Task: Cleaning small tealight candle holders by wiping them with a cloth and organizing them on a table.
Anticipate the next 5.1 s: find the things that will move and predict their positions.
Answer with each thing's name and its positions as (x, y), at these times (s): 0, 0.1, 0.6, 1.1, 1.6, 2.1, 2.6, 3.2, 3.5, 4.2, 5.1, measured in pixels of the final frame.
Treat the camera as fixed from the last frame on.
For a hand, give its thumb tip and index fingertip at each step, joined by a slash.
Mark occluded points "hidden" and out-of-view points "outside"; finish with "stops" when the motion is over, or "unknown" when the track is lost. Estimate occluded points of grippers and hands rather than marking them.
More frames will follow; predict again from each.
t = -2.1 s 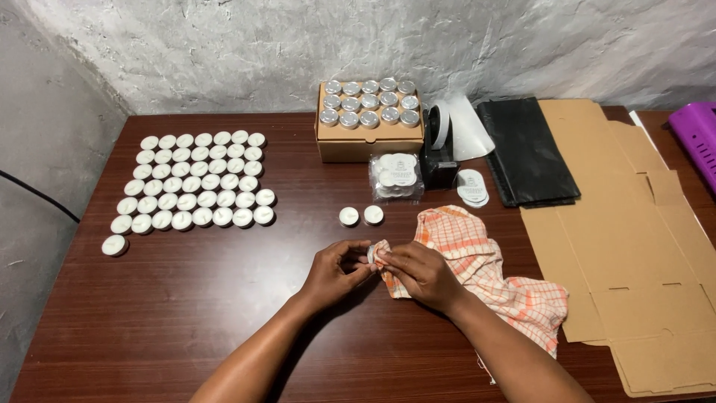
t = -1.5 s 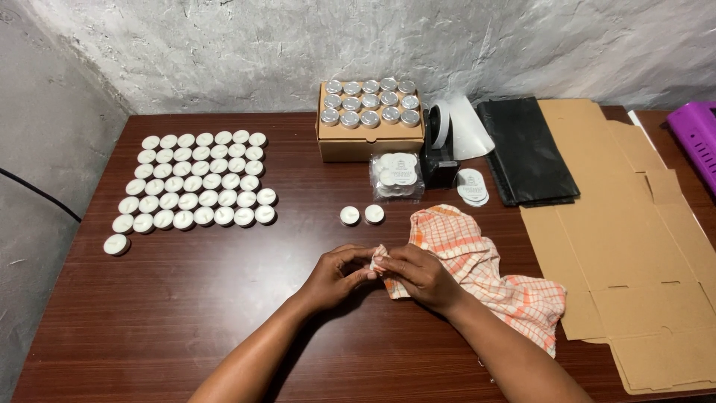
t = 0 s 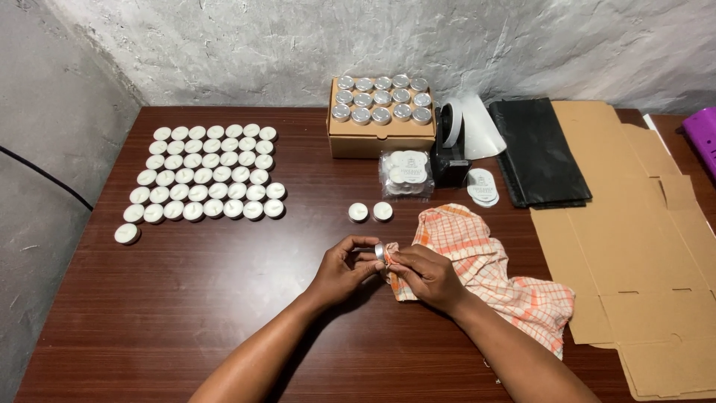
white tealight candle in metal cup: (379, 254) (380, 257) (379, 252) (379, 257) (383, 258) (379, 254) (382, 266) (386, 266) (383, 267) (380, 258) (384, 270)
left hand: (381, 267)/(376, 240) (382, 266)/(379, 239) (384, 266)/(380, 239) (382, 268)/(378, 240) (384, 269)/(380, 243) (380, 266)/(376, 239) (384, 272)/(382, 245) (386, 278)/(388, 247) (382, 279)/(383, 251) (382, 271)/(376, 249) (384, 277)/(388, 251)

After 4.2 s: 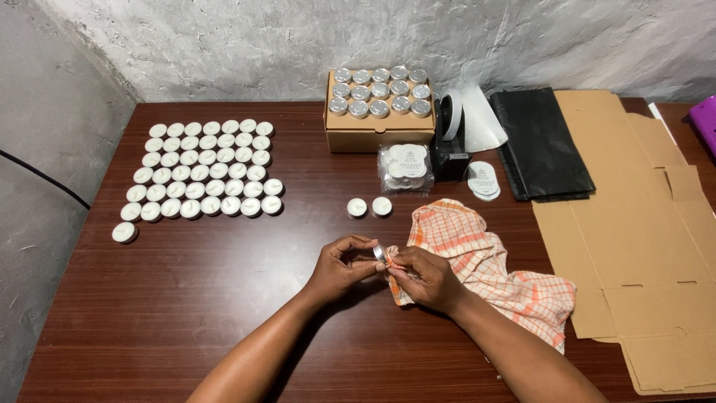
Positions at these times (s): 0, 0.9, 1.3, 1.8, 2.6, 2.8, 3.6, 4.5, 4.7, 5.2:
white tealight candle in metal cup: (379, 254) (383, 266) (385, 264) (381, 259) (381, 255) (381, 254) (388, 258) (370, 233) (351, 217) (328, 206)
left hand: (381, 266)/(375, 244) (383, 273)/(387, 247) (383, 273)/(385, 240) (381, 270)/(384, 243) (381, 266)/(380, 241) (378, 265)/(377, 240) (389, 276)/(385, 241) (373, 244)/(362, 218) (352, 227)/(341, 203) (333, 215)/(324, 194)
right hand: (387, 269)/(389, 259) (394, 264)/(382, 253) (396, 257)/(387, 247) (395, 261)/(392, 250) (393, 263)/(387, 255) (394, 263)/(387, 254) (398, 253)/(391, 243) (392, 266)/(388, 258) stops

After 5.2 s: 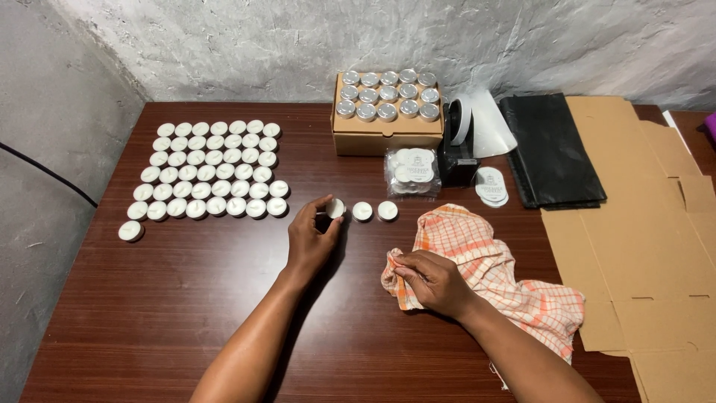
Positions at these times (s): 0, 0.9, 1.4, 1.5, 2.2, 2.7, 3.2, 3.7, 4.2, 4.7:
white tealight candle in metal cup: (131, 231) (131, 231) (131, 231) (131, 231) (131, 231) (133, 231) (209, 198) (309, 217) (361, 241) (380, 256)
orange and white checked cloth: (488, 273) (484, 274) (471, 272) (471, 268) (450, 249) (452, 250) (475, 265) (486, 277) stops
left hand: (339, 218)/(330, 197) (337, 224)/(330, 201) (228, 200)/(218, 188) (202, 202)/(189, 188) (149, 227)/(92, 230) (147, 230)/(120, 229) (221, 205)/(198, 187) (319, 226)/(307, 202) (364, 252)/(358, 225) (380, 270)/(378, 241)

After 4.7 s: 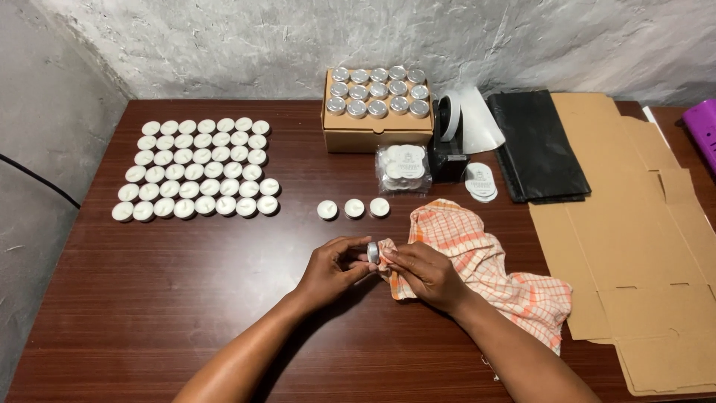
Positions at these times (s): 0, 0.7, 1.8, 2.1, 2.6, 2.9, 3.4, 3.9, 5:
white tealight candle in metal cup: (373, 253) (377, 268) (373, 255) (373, 255) (375, 269) (379, 270) (375, 261) (375, 257) (380, 269)
left hand: (373, 267)/(371, 238) (378, 277)/(379, 250) (374, 270)/(372, 243) (376, 267)/(370, 249) (381, 275)/(378, 249) (379, 276)/(381, 245) (373, 269)/(377, 242) (371, 265)/(370, 243) (377, 282)/(378, 250)

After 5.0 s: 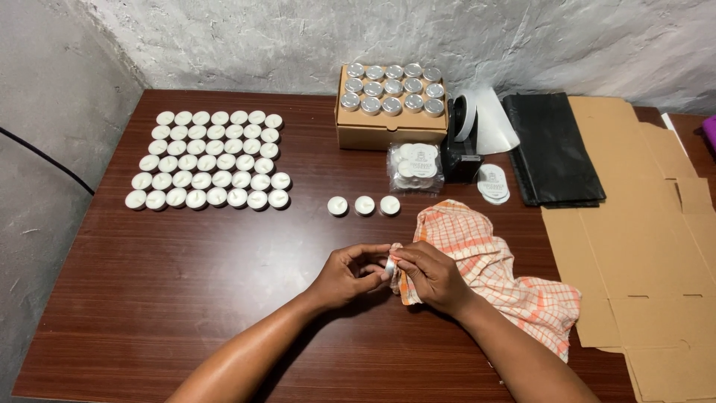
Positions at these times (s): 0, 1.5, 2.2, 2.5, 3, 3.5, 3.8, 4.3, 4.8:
white tealight candle in metal cup: (389, 268) (386, 260) (389, 266) (388, 262) (364, 237) (304, 202) (309, 205) stops
orange and white checked cloth: (488, 270) (489, 271) (488, 271) (488, 270) (484, 274) (493, 274) (498, 274) (507, 277) (513, 277)
left hand: (386, 281)/(389, 249) (390, 275)/(386, 247) (389, 277)/(389, 249) (386, 274)/(385, 246) (362, 249)/(361, 223) (307, 211)/(301, 190) (314, 216)/(309, 191) (314, 219)/(310, 192) (316, 216)/(313, 200)
right hand: (401, 260)/(388, 252) (399, 265)/(392, 258) (400, 261)/(393, 253) (398, 265)/(394, 257) (399, 273)/(394, 263) (410, 256)/(406, 242) (413, 249)/(410, 243) (436, 242)/(432, 235) (441, 244)/(430, 238)

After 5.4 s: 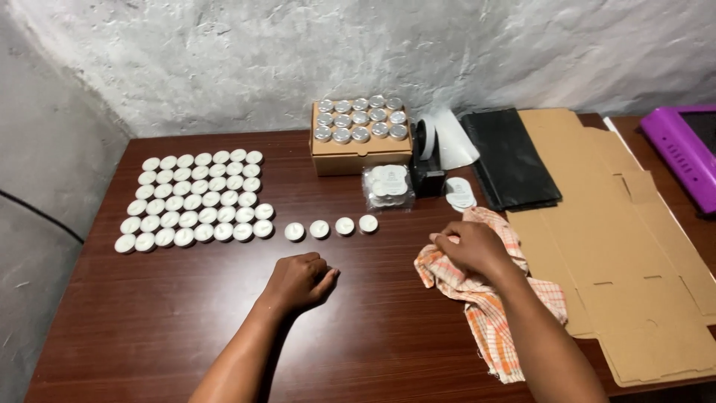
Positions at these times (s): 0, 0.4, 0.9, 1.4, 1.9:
right hand: (436, 242)/(441, 243) (462, 182)/(465, 181) (460, 159)/(473, 149) (463, 160)/(469, 159) (469, 164)/(473, 169)

